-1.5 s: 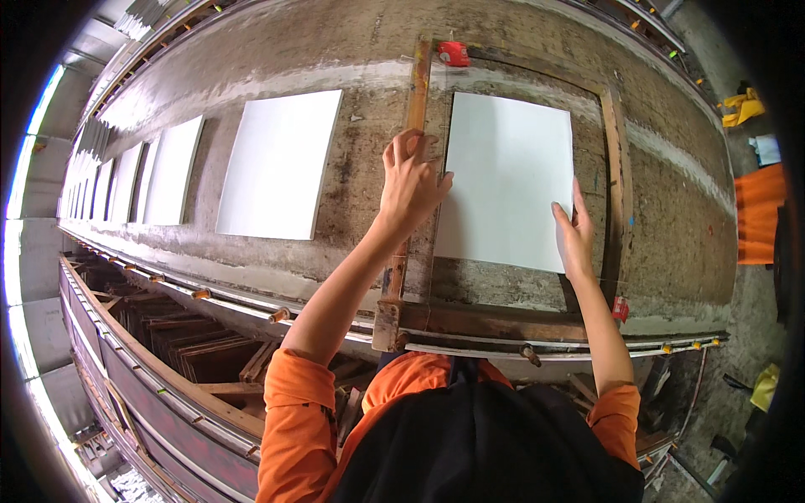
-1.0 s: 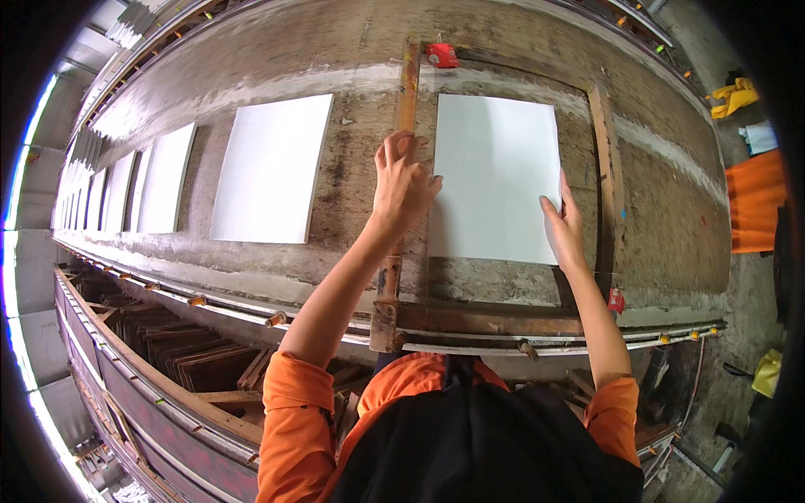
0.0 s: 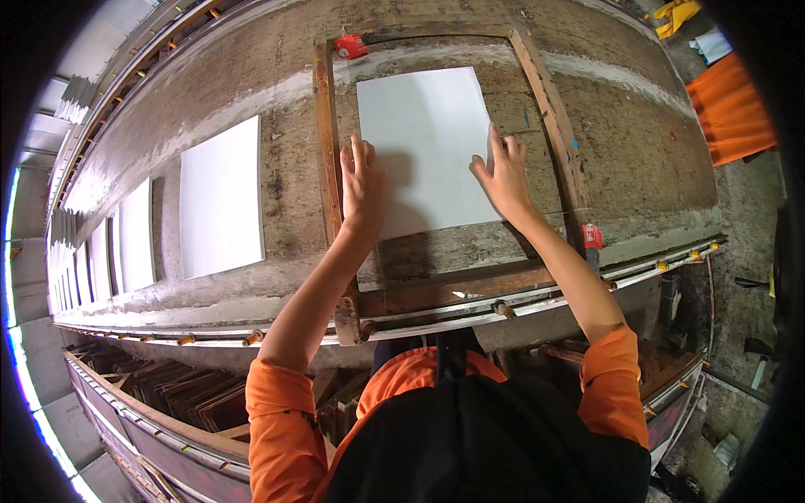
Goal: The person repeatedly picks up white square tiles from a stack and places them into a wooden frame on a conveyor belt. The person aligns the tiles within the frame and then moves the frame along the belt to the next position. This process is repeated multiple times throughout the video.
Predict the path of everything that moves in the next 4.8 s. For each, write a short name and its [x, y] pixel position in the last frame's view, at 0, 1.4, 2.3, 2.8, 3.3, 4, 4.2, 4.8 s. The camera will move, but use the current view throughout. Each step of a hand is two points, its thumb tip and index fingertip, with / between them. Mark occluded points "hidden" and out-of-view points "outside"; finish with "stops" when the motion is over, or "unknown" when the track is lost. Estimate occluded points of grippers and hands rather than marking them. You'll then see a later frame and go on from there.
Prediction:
wooden frame with red clips: [447, 166] [447, 166] [447, 166] [447, 166] [453, 151] [584, 122] [598, 136] [609, 146]
left hand: [368, 173]/[360, 158] [400, 77]/[364, 56] [443, 190]/[396, 146] [441, 195]/[406, 148] [348, 179]/[315, 150] [495, 114]/[474, 88] [518, 133]/[495, 104] [525, 163]/[500, 125]
right hand: [474, 163]/[493, 126] [434, 66]/[446, 46] [462, 159]/[477, 126] [454, 163]/[469, 122] [548, 156]/[572, 121] [633, 131]/[644, 106] [641, 145]/[653, 122] [638, 157]/[650, 130]

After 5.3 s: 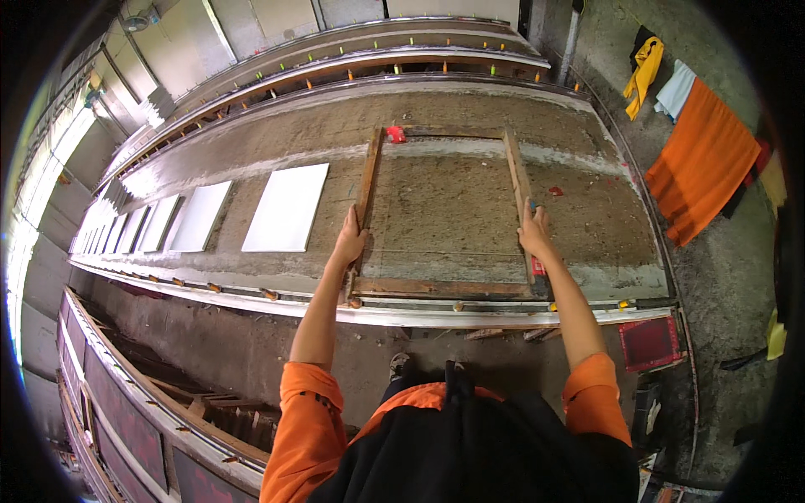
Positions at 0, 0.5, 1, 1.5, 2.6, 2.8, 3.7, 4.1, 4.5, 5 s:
wooden frame with red clips: [443, 210] [447, 213] [309, 191] stops
left hand: [366, 230]/[351, 203] [374, 237]/[357, 208] [225, 361]/[216, 352] [203, 391]/[196, 385] [117, 333]/[115, 332] [107, 323]/[106, 323] [88, 234]/[88, 231] [98, 209]/[96, 206] [98, 206]/[101, 204] [90, 208]/[96, 203]
right hand: [520, 229]/[530, 198] [530, 234]/[536, 208] [250, 332]/[239, 332] [212, 350]/[210, 352] [121, 298]/[119, 299] [110, 290]/[109, 291] [104, 225]/[104, 226] [108, 196]/[110, 191] [108, 194]/[110, 189] [91, 202]/[93, 197]

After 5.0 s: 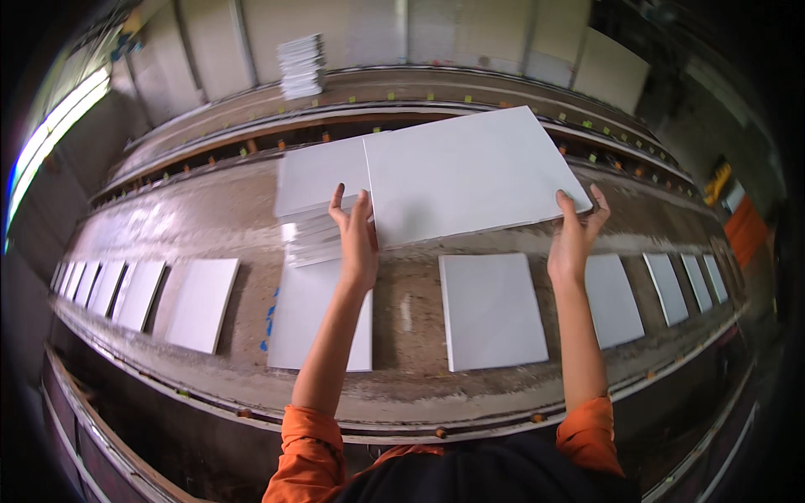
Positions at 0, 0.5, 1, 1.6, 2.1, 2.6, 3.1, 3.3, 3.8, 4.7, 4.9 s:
white square tile: [472, 174] [691, 343] [717, 399] [740, 368] [749, 348] [753, 316] [746, 279] [744, 274] [728, 271] stops
left hand: [362, 199]/[346, 190] [659, 293]/[646, 282] [698, 365]/[694, 367] [730, 347]/[729, 349] [742, 341]/[740, 334] [746, 317]/[746, 306] [743, 289]/[740, 277] [742, 286]/[739, 275] [726, 276]/[724, 271] [722, 280]/[720, 276] [722, 281]/[720, 277]
right hand: [562, 193]/[592, 187] [692, 375]/[699, 376] [702, 422]/[707, 429] [730, 394]/[732, 396] [742, 369]/[744, 372] [750, 335]/[753, 333] [746, 288]/[744, 285] [742, 280]/[739, 276] [732, 275]/[729, 271] [727, 279]/[725, 275] [726, 279]/[724, 275]

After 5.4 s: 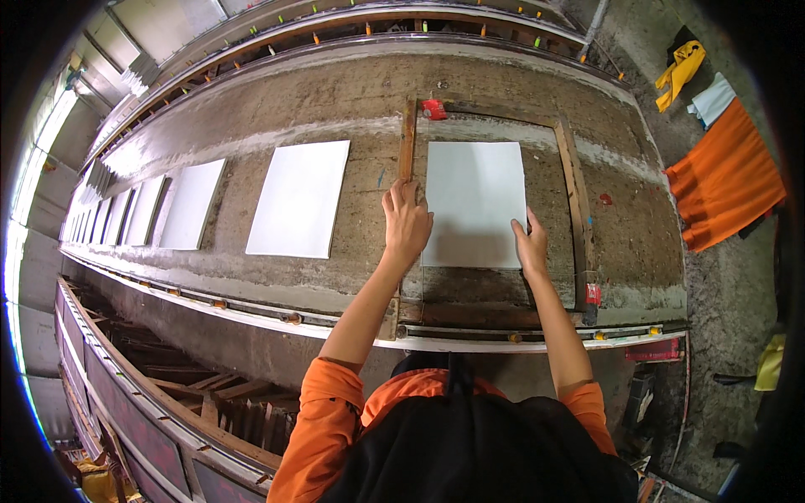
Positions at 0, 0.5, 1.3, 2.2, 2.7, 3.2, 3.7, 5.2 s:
wooden frame with red clips: [491, 214] [488, 217] [488, 217] [488, 217] [488, 217] [488, 217] [488, 217] [557, 181]
left hand: [429, 214]/[421, 203] [425, 222]/[422, 208] [475, 233]/[453, 189] [457, 145]/[432, 124] [468, 220]/[440, 189] [475, 241]/[456, 200] [464, 169]/[453, 142] [472, 194]/[452, 153]
right hand: [513, 220]/[526, 206] [508, 223]/[524, 211] [494, 228]/[507, 201] [504, 142]/[520, 130] [498, 211]/[522, 188] [482, 246]/[487, 211] [468, 163]/[468, 141] [627, 215]/[648, 186]

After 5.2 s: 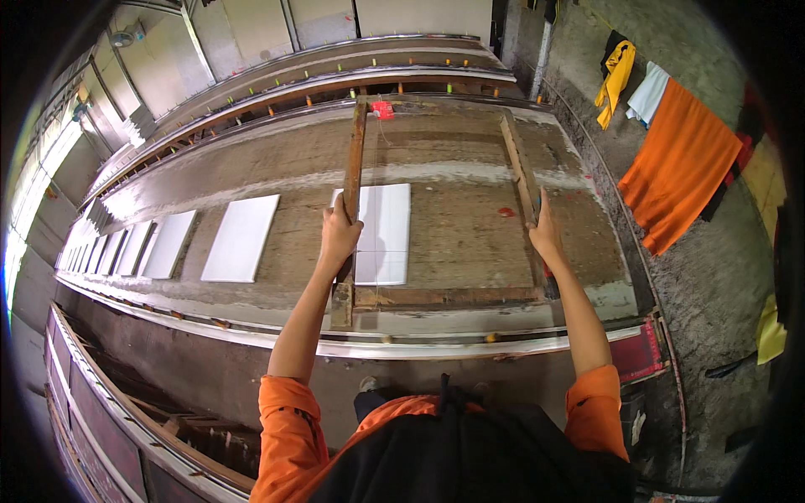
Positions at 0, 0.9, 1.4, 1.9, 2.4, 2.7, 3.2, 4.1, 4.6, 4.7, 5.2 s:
wooden frame with red clips: [440, 201] [516, 236] [521, 239] [532, 237] [528, 239] [528, 223] stops
left hand: [357, 223]/[338, 193] [444, 256]/[427, 226] [450, 255]/[429, 231] [454, 257]/[443, 234] [462, 261]/[446, 238] [385, 267]/[366, 246] [276, 437]/[269, 431] [179, 404]/[177, 406] [120, 378]/[121, 379] [117, 375]/[118, 376] [99, 352]/[100, 353]
right hand: [533, 221]/[546, 185] [581, 254]/[595, 229] [585, 254]/[596, 230] [589, 254]/[601, 232] [593, 253]/[604, 232] [539, 214]/[544, 194] [291, 391]/[285, 392] [192, 361]/[191, 359] [144, 353]/[144, 352] [140, 351]/[140, 350] [110, 332]/[110, 332]

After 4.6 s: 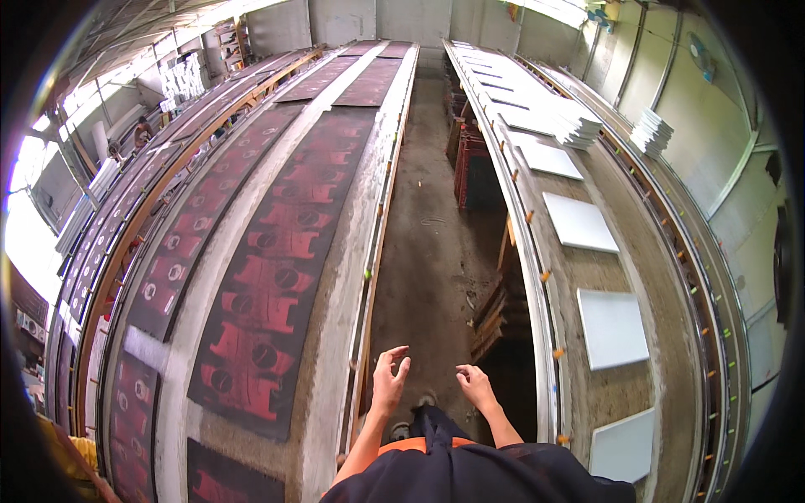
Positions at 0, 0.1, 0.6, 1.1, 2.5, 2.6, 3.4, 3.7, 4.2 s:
white square tile: [577, 111] [577, 111] [577, 111] [577, 111] [578, 112] [577, 112] [580, 107] [569, 128] [481, 191]
left hand: [408, 358]/[405, 347] [409, 330]/[405, 322] [421, 206]/[419, 205] [448, 130]/[446, 130] [556, 98]/[557, 96] [557, 96]/[558, 94] [552, 99]/[563, 103] [554, 122]/[563, 129] [507, 188]/[513, 210]
right hand: [460, 375]/[460, 367] [459, 350]/[458, 344] [458, 219]/[456, 217] [475, 134]/[472, 132] [587, 126]/[594, 130] [589, 127]/[596, 131] [578, 111]/[591, 123] [552, 131]/[562, 145] [455, 198]/[431, 220]

